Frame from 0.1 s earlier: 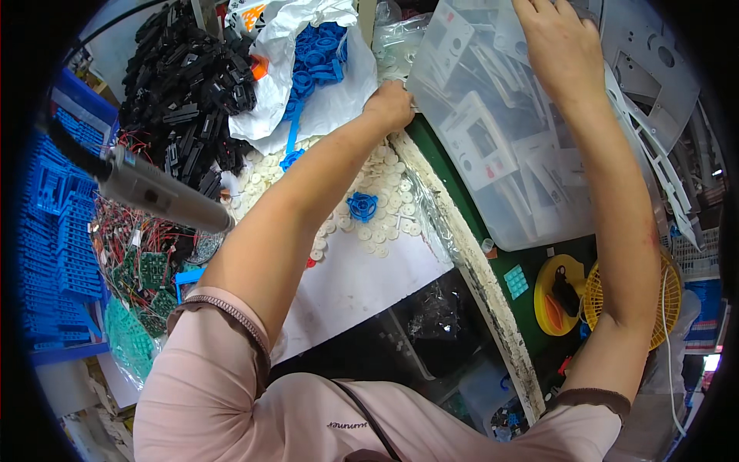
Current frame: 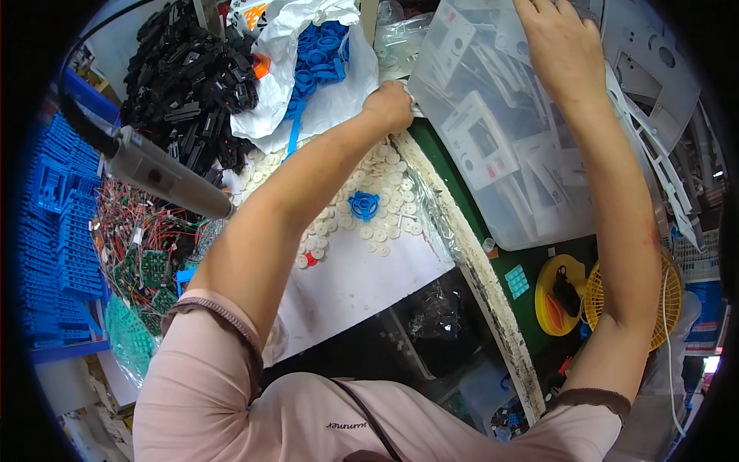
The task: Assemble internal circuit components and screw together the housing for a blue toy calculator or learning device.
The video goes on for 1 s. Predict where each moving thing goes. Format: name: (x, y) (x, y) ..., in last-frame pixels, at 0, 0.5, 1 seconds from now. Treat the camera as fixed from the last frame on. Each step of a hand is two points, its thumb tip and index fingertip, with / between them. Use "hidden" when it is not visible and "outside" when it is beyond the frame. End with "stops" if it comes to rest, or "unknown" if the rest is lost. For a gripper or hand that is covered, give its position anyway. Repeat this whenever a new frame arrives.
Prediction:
stack of white plastic housing panels: hidden (347, 145) (357, 165)
translucent plastic bin of white panels: (508, 125) (501, 148) (505, 141)
left hand: (404, 112)/(402, 105) (307, 170)/(308, 160) (359, 204)/(352, 198)
right hand: (536, 27)/(532, 22) (518, 24)/(519, 24) (492, 46)/(485, 37)

